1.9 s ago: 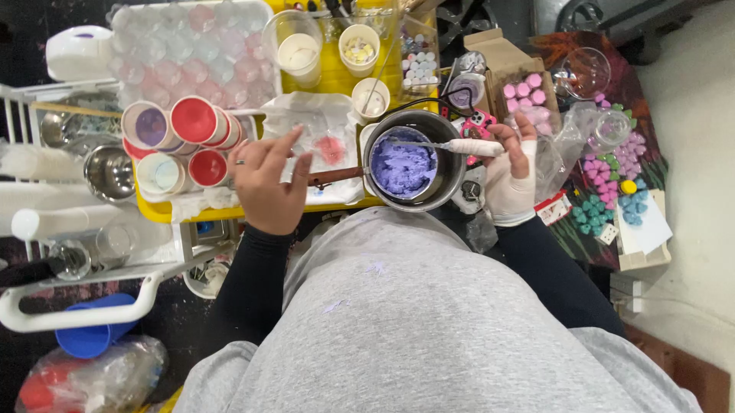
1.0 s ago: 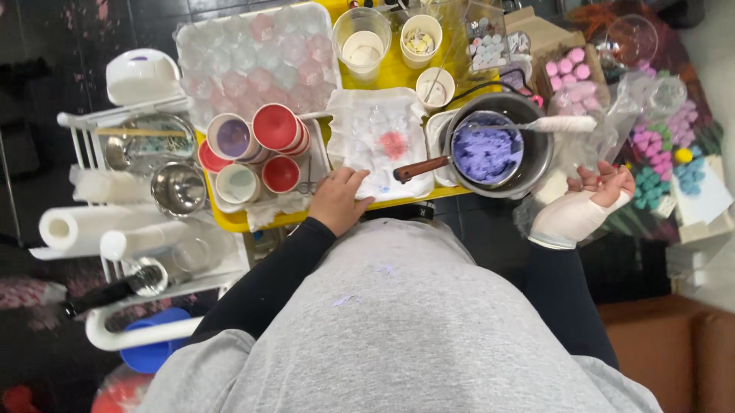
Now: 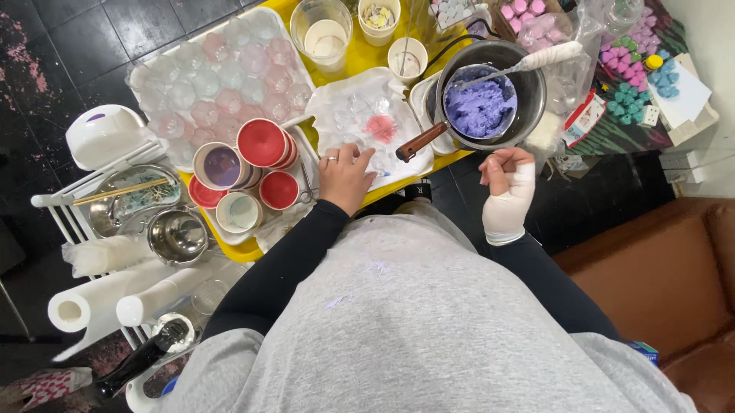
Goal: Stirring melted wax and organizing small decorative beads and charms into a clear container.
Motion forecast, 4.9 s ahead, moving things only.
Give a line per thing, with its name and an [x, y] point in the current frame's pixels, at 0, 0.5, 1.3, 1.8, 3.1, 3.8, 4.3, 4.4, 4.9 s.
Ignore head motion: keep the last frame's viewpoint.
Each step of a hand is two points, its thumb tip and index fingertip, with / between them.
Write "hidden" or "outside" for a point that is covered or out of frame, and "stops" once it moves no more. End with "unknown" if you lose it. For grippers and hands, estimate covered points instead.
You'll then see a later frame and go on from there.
paper cup of yellowish bits: [378, 18] [378, 18] [378, 18] [336, 22] [307, 187] [299, 213] [275, 197] [265, 198] [269, 188]
small wick with metal tab: hidden hidden hidden hidden hidden hidden [300, 195] [307, 191] [334, 187]
left hand: [373, 176]/[373, 152] [364, 173]/[383, 154] [357, 191]/[355, 166] [318, 195]/[313, 181] [343, 193]/[290, 148] [331, 203]/[287, 180] [304, 200]/[253, 186] [292, 201]/[242, 184] [293, 195]/[242, 172]
right hand: [493, 161]/[500, 155] [496, 165]/[500, 162] [387, 69]/[400, 58] [349, 36]/[351, 32] [349, 198]/[328, 197] [309, 207]/[297, 198] [305, 197]/[306, 184] [314, 192]/[315, 180] [340, 189]/[344, 178]

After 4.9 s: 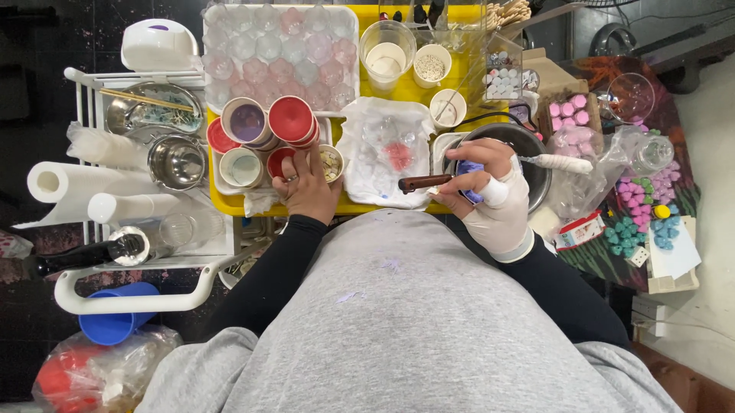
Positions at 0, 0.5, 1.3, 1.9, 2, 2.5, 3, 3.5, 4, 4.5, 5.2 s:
wood-handled saucepan of purple wax: [479, 174] [479, 174] [479, 174] [479, 174] [479, 174] [479, 174] [479, 174] [479, 174] [479, 174] [479, 174] [506, 176]
small wick with metal tab: [432, 192] [410, 202] [393, 189] [397, 189] [397, 191] [411, 195] [418, 202] [417, 200] [391, 193] [424, 201] hidden
left hand: [341, 181]/[311, 139] [379, 196]/[381, 187] [388, 195]/[398, 195] [396, 202]/[400, 192] [399, 206]/[399, 194] [407, 204]/[412, 201] [412, 203]/[412, 210] [412, 193]/[410, 205] [375, 138]/[433, 163] [374, 149]/[388, 172] [429, 181]/[418, 196]
right hand: [433, 195]/[450, 188] [417, 198]/[415, 207] [403, 195]/[397, 185] [405, 194]/[402, 184] [413, 197]/[403, 184] [421, 195]/[417, 189] [431, 213]/[435, 211] [428, 213]/[430, 211] [404, 221]/[404, 215] [425, 198]/[435, 196] [573, 166]/[570, 168]

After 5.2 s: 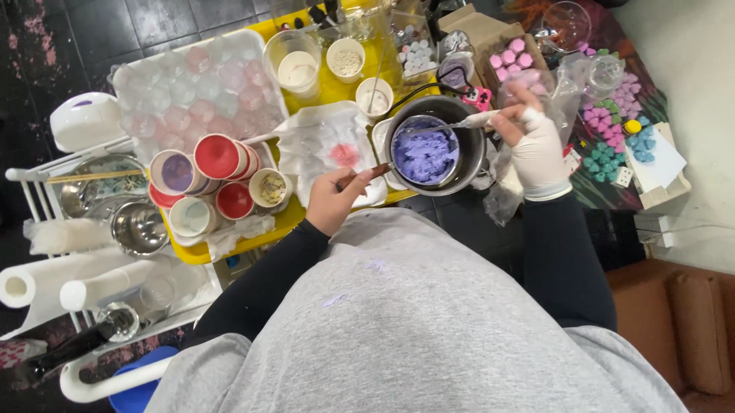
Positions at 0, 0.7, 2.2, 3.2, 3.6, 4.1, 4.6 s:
wood-handled saucepan of purple wax: [424, 151] [434, 138] [432, 126] stops
knife with white wrapped handle: [466, 123] [495, 117] [520, 118] [422, 144] stops
small wick with metal tab: hidden hidden hidden [397, 160] [346, 210] [344, 185] [335, 201]
left hand: [367, 176]/[363, 193] [368, 98]/[357, 119] [355, 48]/[377, 70] [331, 196]/[332, 196] [325, 209]/[327, 206] [321, 193]/[300, 161] [303, 187]/[338, 190]
right hand: [494, 119]/[493, 122] [518, 121]/[513, 123] [529, 135]/[525, 138] [402, 162]/[406, 159] [356, 213]/[357, 208] [347, 183]/[350, 180] [343, 202]/[344, 197]

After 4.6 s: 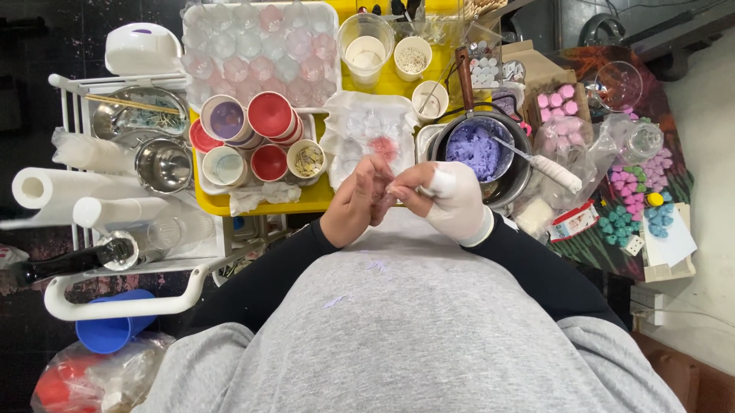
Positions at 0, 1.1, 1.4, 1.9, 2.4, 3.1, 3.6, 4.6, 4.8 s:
small wick with metal tab: [388, 190] [398, 207] [397, 206] [401, 202] [405, 198] hidden hidden hidden hidden
small clear plastic container: [379, 193] [393, 208] [392, 207] [391, 207] [388, 196] [389, 191] [387, 190] [377, 179] [381, 178]
left hand: [361, 169]/[387, 182] [385, 187]/[405, 204] [387, 184]/[404, 203] [387, 179]/[401, 201] [365, 169]/[390, 182] [384, 166]/[396, 186] [379, 163]/[393, 183] [376, 149]/[386, 172] [384, 148]/[392, 175]
right hand: [395, 194]/[398, 189] [404, 205]/[415, 217] [406, 208]/[411, 216] [400, 218]/[398, 211] [414, 203]/[419, 194] [410, 203]/[403, 195] [408, 198]/[401, 186] [440, 182]/[443, 172] [498, 20]/[514, 12]

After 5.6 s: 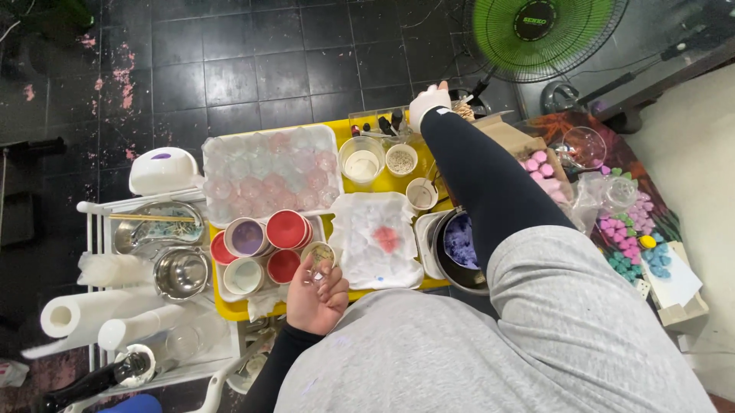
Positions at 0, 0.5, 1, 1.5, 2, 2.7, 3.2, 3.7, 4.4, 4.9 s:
right hand: [416, 115]/[421, 107] [417, 116]/[423, 113] [421, 126]/[411, 123] [418, 159]/[413, 141] [415, 156]/[419, 145] [415, 143]/[409, 137] [406, 156]/[405, 142] [404, 155]/[408, 138] [407, 149]/[410, 140] [408, 152]/[404, 139]

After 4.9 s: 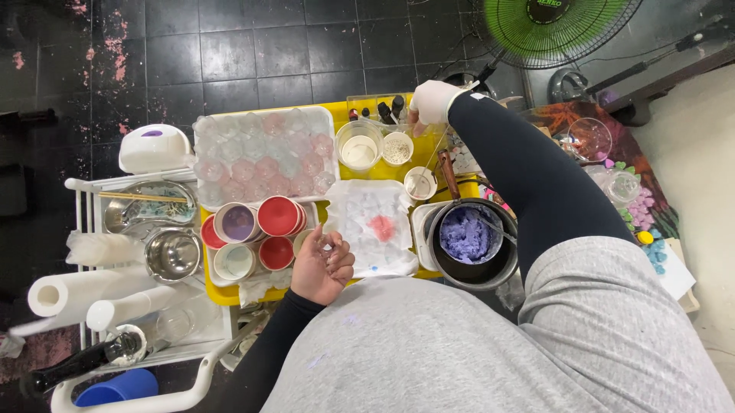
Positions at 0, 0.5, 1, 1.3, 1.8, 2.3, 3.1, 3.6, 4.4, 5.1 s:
small clear plastic container: [325, 245] [323, 245] [323, 244] [322, 243] [324, 242] [327, 241] [332, 243] [335, 242] [353, 237] [354, 239]
thin small pin: hidden hidden hidden hidden [421, 101] [405, 134] [378, 238] [384, 234] [374, 234] [382, 233]
left hand: [320, 226]/[334, 246] [318, 224]/[332, 244] [317, 223]/[331, 243] [317, 223]/[332, 242] [318, 221]/[332, 240] [322, 219]/[335, 239] [331, 223]/[340, 244] [334, 222]/[343, 244] [347, 213]/[361, 238] [352, 210]/[367, 241]
right hand: [418, 137]/[414, 123] [418, 129]/[415, 122] [419, 124]/[413, 119] [420, 121]/[413, 113] [426, 103]/[422, 95] [415, 137]/[412, 127] [387, 246]/[385, 243] [394, 241]/[384, 234] [376, 240]/[382, 232] [380, 235]/[382, 232]

